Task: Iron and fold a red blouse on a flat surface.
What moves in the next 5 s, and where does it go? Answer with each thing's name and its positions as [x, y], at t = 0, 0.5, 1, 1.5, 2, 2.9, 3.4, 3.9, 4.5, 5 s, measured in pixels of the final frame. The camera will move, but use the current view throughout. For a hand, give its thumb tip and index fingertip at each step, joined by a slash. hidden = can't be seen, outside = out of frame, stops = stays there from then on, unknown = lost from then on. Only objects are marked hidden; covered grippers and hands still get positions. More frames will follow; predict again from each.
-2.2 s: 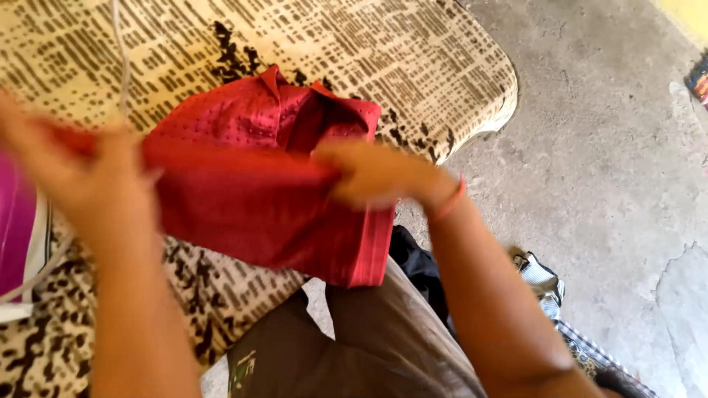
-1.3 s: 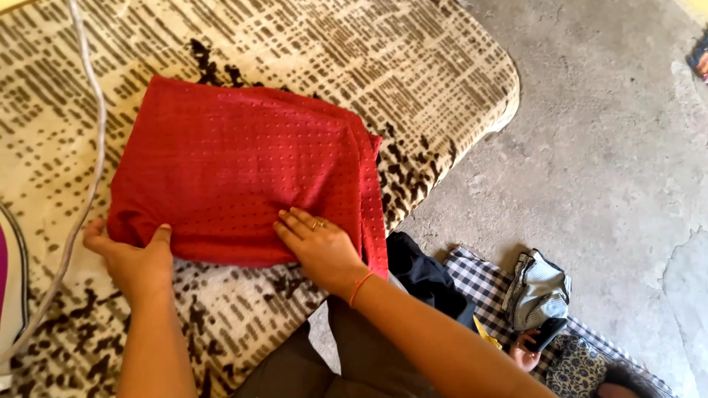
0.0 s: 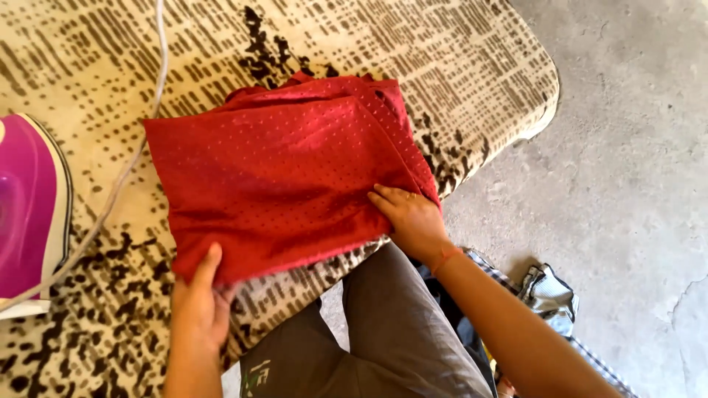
red blouse: [288, 171] outside [288, 171] [288, 171] [288, 171] [288, 171] [288, 171] [288, 171] [288, 171] [290, 140]
pink and white iron: [22, 216] [22, 216] [22, 216] [22, 216] [15, 209] [3, 198] [138, 213] [260, 227] [227, 210] [187, 194]
left hand: [215, 255]/[205, 243] outside [155, 266]/[125, 272] [82, 220]/[50, 211] [103, 227]/[83, 213] [16, 238]/outside unknown

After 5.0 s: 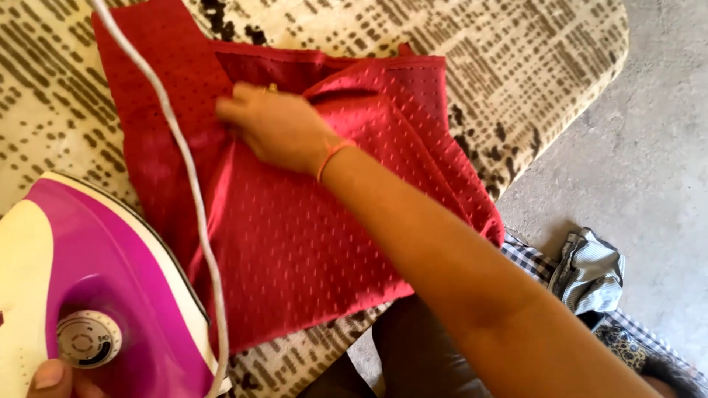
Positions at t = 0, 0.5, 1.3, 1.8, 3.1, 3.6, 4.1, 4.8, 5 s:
red blouse: [299, 182] [265, 154] [340, 184] stops
pink and white iron: [158, 326] [112, 324] [225, 200] [225, 224] [322, 220] [368, 211] [394, 168] [431, 208] [442, 199]
right hand: [237, 128]/[227, 112] [273, 108]/[273, 56] [339, 184]/[342, 137] [369, 186]/[377, 136] [416, 182]/[421, 143] [423, 181]/[429, 143] [439, 178]/[451, 136] [477, 159]/[477, 121] [465, 165]/[461, 137]

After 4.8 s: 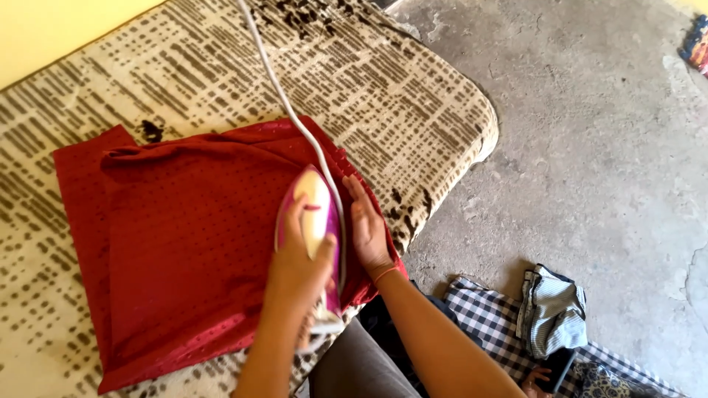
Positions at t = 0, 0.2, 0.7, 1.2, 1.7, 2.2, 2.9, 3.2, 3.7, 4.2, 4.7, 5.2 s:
red blouse: [221, 243] [221, 243] [221, 243] [221, 243] [221, 243] [221, 243] [221, 243] [206, 250] [156, 308] outside [228, 237] [231, 231]
pink and white iron: [310, 249] [316, 238] [315, 257] [334, 265] [240, 265] [120, 321] [20, 364] [24, 379] stops
left hand: [330, 233]/[298, 193] [340, 226]/[309, 186] [337, 253]/[306, 209] [359, 256]/[325, 215] [241, 261]/[198, 218] [96, 333]/[41, 284] [75, 383]/[50, 351] [224, 318]/[212, 270] [143, 344]/[88, 291] outside [255, 272]/[229, 244] [202, 252]/[160, 239]
right hand: [355, 204]/[354, 175] [354, 210]/[352, 189] [352, 220]/[351, 193] [370, 199]/[359, 181] [345, 217]/[347, 186] [321, 225]/[319, 195] [257, 308]/[226, 273] [254, 305]/[231, 274] [187, 308]/[180, 271] outside [310, 212]/[319, 180] [262, 260]/[264, 216]

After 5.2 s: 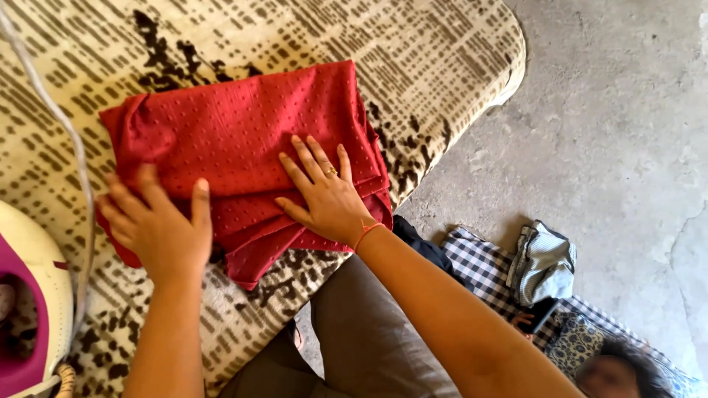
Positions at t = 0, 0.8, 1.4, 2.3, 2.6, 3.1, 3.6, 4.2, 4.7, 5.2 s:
red blouse: [246, 166] [266, 159] [257, 167] [240, 190] [253, 193] [256, 201] [250, 213] stops
pink and white iron: [22, 301] [22, 301] [22, 301] [22, 301] [22, 301] [22, 301] [22, 301] [22, 301] [8, 290] [14, 296]
left hand: [211, 187]/[162, 167] [168, 122]/[126, 113] [156, 150]/[133, 165] [134, 240]/[125, 221] [183, 277]/[127, 284] [203, 255]/[173, 237] [209, 166]/[185, 144] [152, 236]/[114, 215] [80, 302]/[9, 309] [43, 336]/[36, 327]
right hand: [279, 202]/[284, 153] [336, 95]/[351, 70] [347, 109]/[368, 101] [355, 176]/[349, 163] [358, 205]/[378, 190] [363, 219]/[357, 197] [299, 169]/[305, 131] [324, 178]/[353, 140] [270, 250]/[272, 196] [273, 216]/[276, 172]

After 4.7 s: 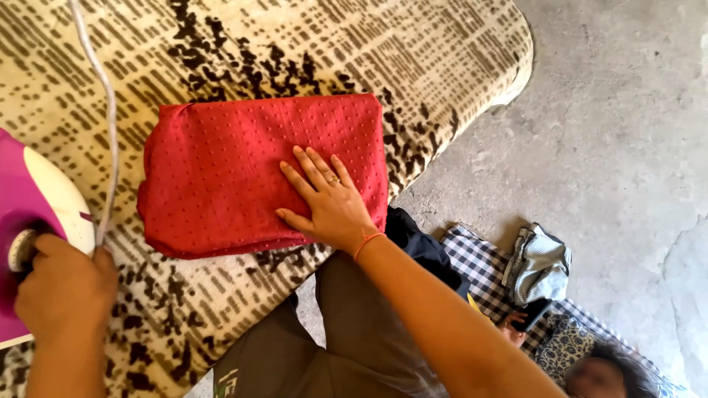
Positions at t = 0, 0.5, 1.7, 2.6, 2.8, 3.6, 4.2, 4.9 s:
pink and white iron: [33, 234] [46, 232] [177, 207] [215, 187] [218, 200] [273, 217] [305, 196] [283, 201]
left hand: [102, 247]/[38, 246] [82, 250]/[72, 248] [163, 187]/[155, 204] [203, 164]/[204, 172] [207, 180]/[211, 193] [266, 195]/[270, 208] [312, 172]/[310, 180] [278, 193]/[278, 200]
right hand: [282, 210]/[288, 160] [287, 180]/[292, 139] [304, 183]/[297, 145] [306, 180]/[300, 145] [309, 181]/[312, 141] [327, 173]/[334, 135] [363, 150]/[354, 127] [356, 154]/[384, 136]

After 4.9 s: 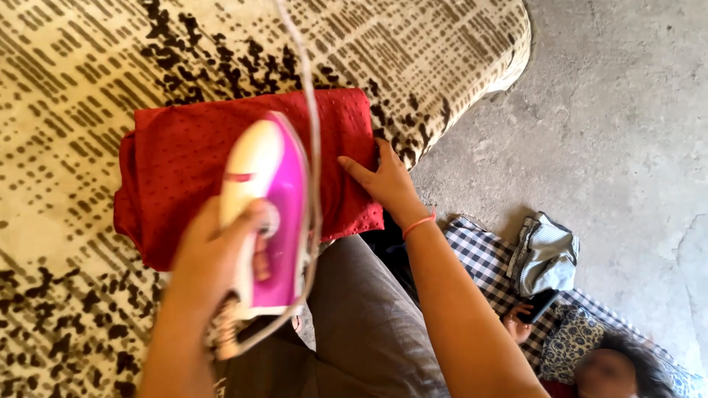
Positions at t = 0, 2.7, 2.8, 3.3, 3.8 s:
red blouse: [249, 177] [203, 171] [204, 166] [201, 151] [201, 151]
pink and white iron: [265, 216] outside [67, 236] outside [186, 172]
left hand: [259, 208]/[262, 213] outside [17, 259]/[42, 245] [38, 240]/[87, 232] [171, 145]/[177, 176]
right hand: [345, 159]/[374, 138] [256, 184]/[265, 181] [252, 170]/[272, 164] [213, 235]/[251, 233] [263, 172]/[266, 132]

